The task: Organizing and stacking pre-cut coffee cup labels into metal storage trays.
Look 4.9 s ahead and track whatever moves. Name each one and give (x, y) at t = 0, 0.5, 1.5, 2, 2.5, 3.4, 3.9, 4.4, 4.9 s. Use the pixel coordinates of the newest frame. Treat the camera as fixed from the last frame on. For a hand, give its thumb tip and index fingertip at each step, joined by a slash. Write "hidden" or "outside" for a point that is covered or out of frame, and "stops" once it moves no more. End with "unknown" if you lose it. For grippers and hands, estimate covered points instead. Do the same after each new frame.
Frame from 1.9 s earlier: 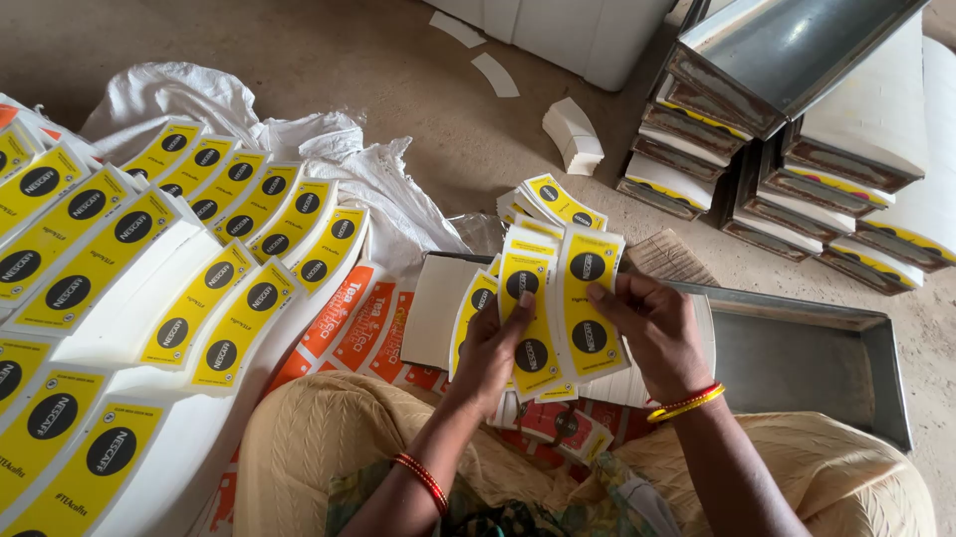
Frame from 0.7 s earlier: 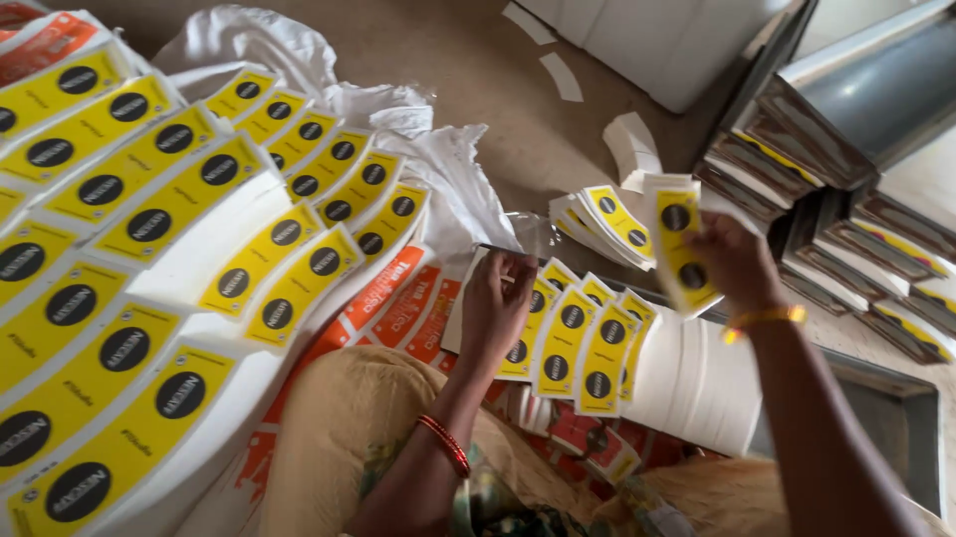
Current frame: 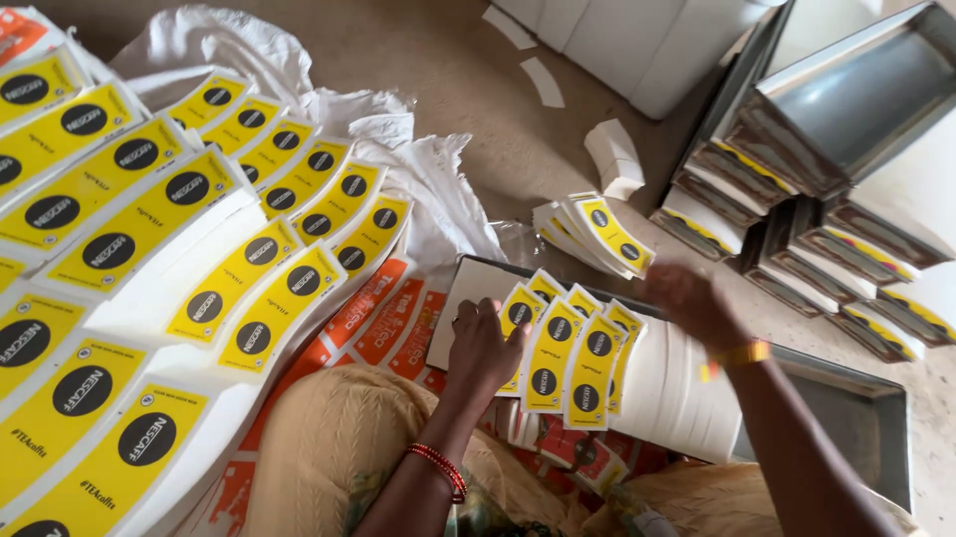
stack of yellow Nescafe cup labels: (568, 352) (563, 351) (562, 348) (555, 354) (550, 324) (594, 331) (575, 353) (579, 353) (609, 332)
left hand: (526, 327)/(496, 309) (531, 337)/(500, 312) (526, 344)/(497, 306) (533, 352)/(505, 308) (526, 330)/(511, 301) (574, 382)/(572, 385) (574, 348)/(579, 345) (566, 352)/(555, 343) (583, 342)/(575, 318)
right hand: (652, 296)/(644, 283) (599, 371)/(629, 346) (600, 344)/(638, 318) (592, 367)/(620, 332) (622, 360)/(630, 334) (617, 343)/(628, 333) (633, 318)/(614, 322) (643, 319)/(634, 328) (616, 347)/(631, 323)

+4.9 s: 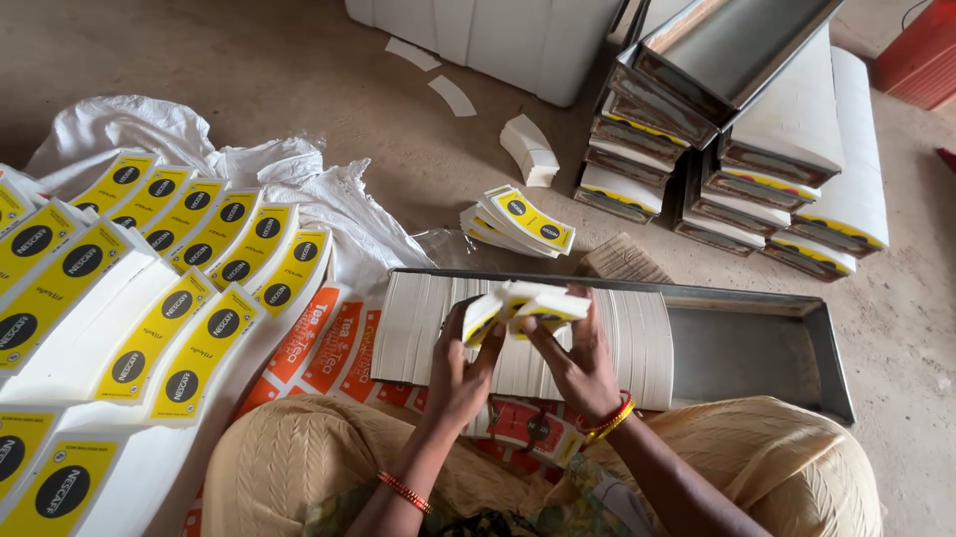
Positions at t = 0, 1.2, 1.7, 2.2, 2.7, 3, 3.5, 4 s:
stack of yellow Nescafe cup labels: (523, 310) (517, 323) (653, 263) (516, 349) (522, 327) (517, 333) (504, 334) (495, 337)
left hand: (499, 324)/(495, 304) (491, 310)/(499, 322) (403, 294)/(427, 309) (514, 343)/(513, 332) (489, 343)/(501, 316) (480, 352)/(492, 322) (502, 352)/(488, 323) (506, 352)/(486, 324)
right hand: (527, 323)/(541, 297) (532, 311)/(539, 313) (650, 257)/(642, 264) (520, 338)/(527, 328) (535, 349)/(530, 296) (532, 347)/(535, 302) (508, 365)/(514, 281) (498, 369)/(512, 289)

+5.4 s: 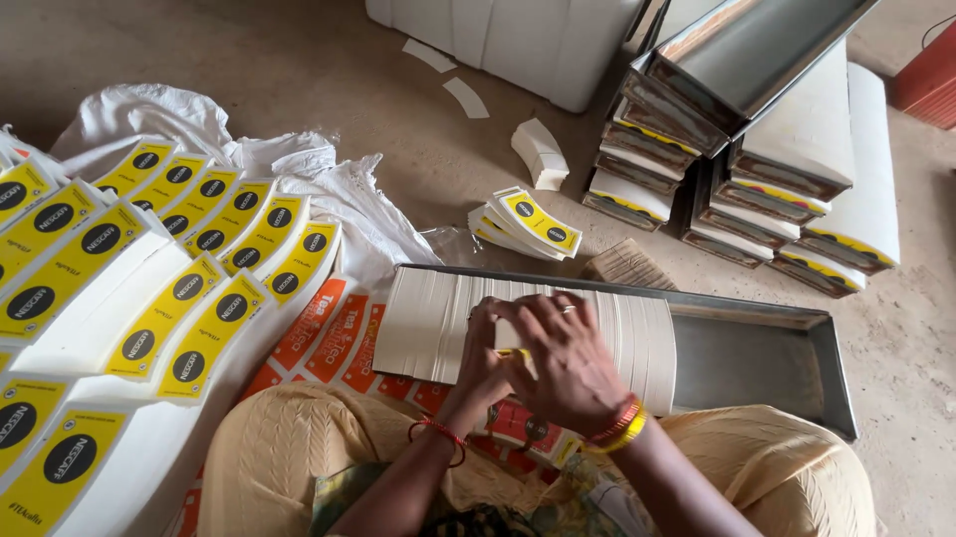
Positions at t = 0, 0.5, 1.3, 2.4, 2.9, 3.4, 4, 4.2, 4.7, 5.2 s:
stack of yellow Nescafe cup labels: (538, 224) (538, 224) (538, 224) (513, 216) (489, 249) (537, 321) (554, 326) (537, 328) (536, 327) (563, 326)
stack of yellow Nescafe cup labels: (509, 337) (720, 313) (680, 342) hidden hidden hidden hidden hidden hidden hidden
left hand: (534, 346)/(510, 308) (464, 306)/(465, 267) (387, 285)/(363, 256) (417, 279)/(411, 273) (508, 286)/(504, 284) (518, 347)/(515, 313) (522, 347)/(531, 310) (551, 350)/(525, 303) (547, 345)/(525, 311) (523, 347)/(536, 309)
right hand: (503, 355)/(494, 306) (719, 337)/(753, 331) (674, 308)/(696, 313) (522, 256)/(530, 186) (509, 295)/(528, 206) (561, 355)/(559, 254) (573, 354)/(563, 301) (522, 361)/(544, 268) (541, 365)/(562, 280) (572, 359)/(568, 278)

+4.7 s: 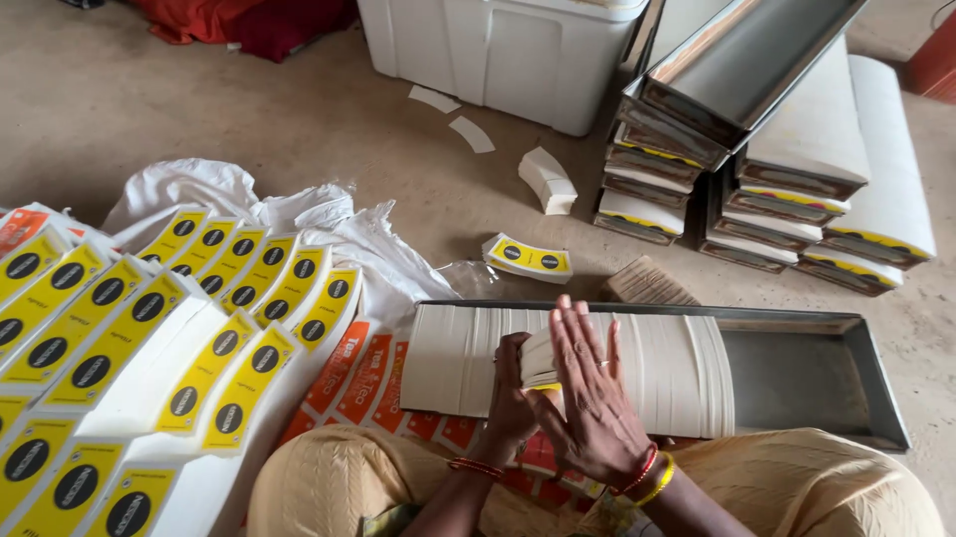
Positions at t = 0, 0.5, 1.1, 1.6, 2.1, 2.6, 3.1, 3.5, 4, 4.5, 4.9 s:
stack of yellow Nescafe cup labels: (545, 362) (570, 358) (552, 374) (540, 368) (519, 349) (536, 342) (535, 343) (528, 351) (515, 355) stops
left hand: (561, 377)/(536, 345) (537, 382)/(546, 343) (527, 388)/(533, 344) (519, 390)/(528, 351) (516, 381)/(525, 350) (518, 379)/(524, 344) (520, 383)/(522, 341) (514, 379)/(524, 351) (515, 393)/(522, 349) stops
right hand: (553, 401)/(565, 317) (586, 391)/(573, 311) (575, 389)/(560, 335) (579, 407)/(570, 336) (574, 418)/(564, 379) (579, 419)/(570, 393) (581, 397)/(576, 384) (575, 400)/(574, 319) (587, 400)/(584, 383) stops

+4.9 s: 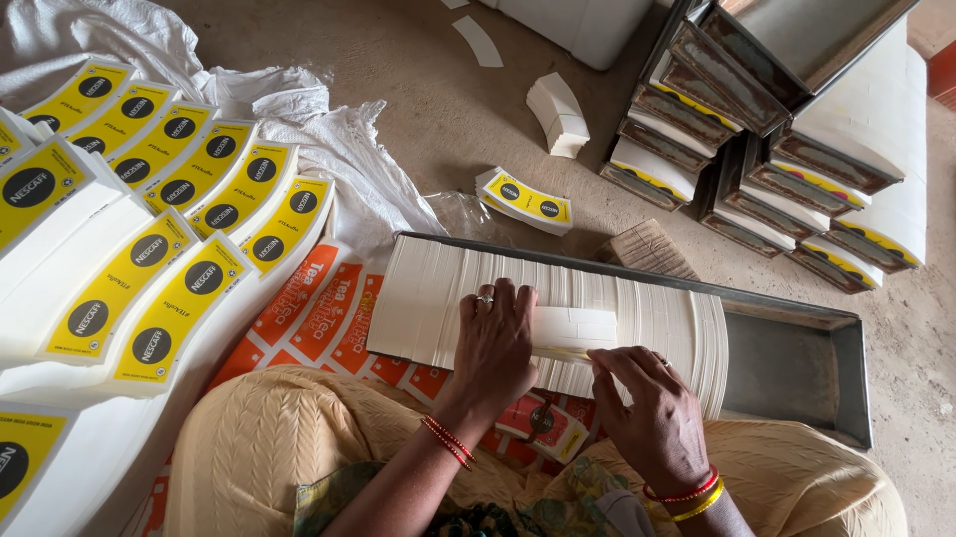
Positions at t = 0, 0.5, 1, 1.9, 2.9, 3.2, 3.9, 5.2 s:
stack of yellow Nescafe cup labels: (562, 331) (562, 331) (562, 331) (563, 333) (564, 338) (566, 336) (564, 332) (855, 343)
single yellow Nescafe cup label: hidden hidden hidden hidden (693, 243) (651, 190) (576, 198) (576, 198)
left hand: (512, 352)/(525, 310) (510, 344)/(524, 310) (511, 342)/(525, 308) (511, 345)/(527, 312) (513, 345)/(524, 310) (520, 350)/(525, 307) (521, 348)/(529, 312) (726, 373)/(734, 368)
right hand: (599, 371)/(598, 357) (597, 380)/(593, 360) (594, 383)/(592, 365) (591, 370)/(592, 359) (749, 257)/(745, 270) (689, 218)/(698, 232) (584, 356)/(570, 303) (861, 365)/(869, 371)

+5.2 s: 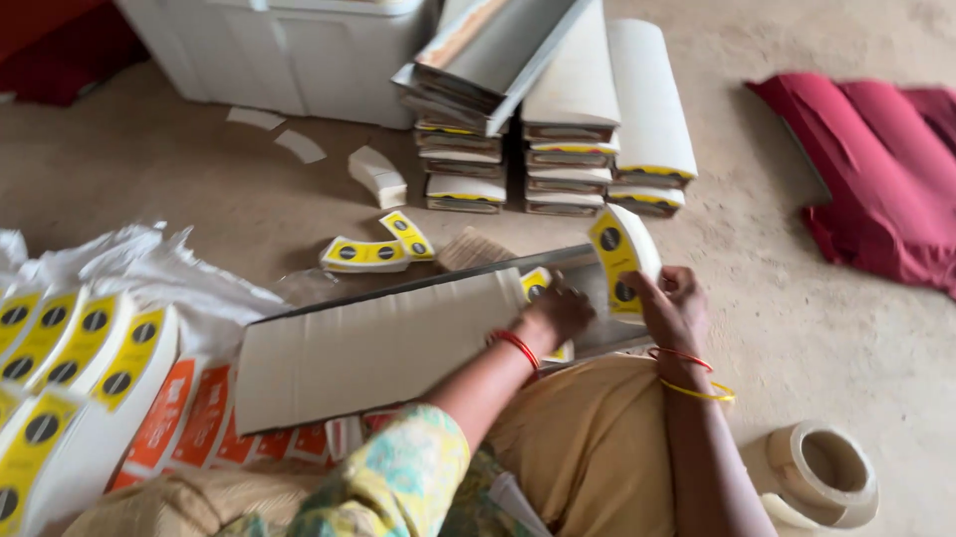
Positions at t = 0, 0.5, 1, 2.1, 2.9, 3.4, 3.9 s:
stack of yellow Nescafe cup labels: (626, 261) (611, 265) (554, 274) (544, 304) stops
left hand: (570, 326)/(579, 319) (539, 306)/(569, 290) (535, 290)/(532, 275) (532, 271)/(518, 240) (534, 267)/(524, 233) (524, 262)/(526, 232) (514, 261)/(524, 229)
right hand: (629, 277)/(653, 277) (627, 281)/(655, 281) (564, 301)/(605, 281) (545, 320)/(577, 294) (540, 329)/(578, 298) (535, 330)/(569, 302) (537, 332)/(570, 306)

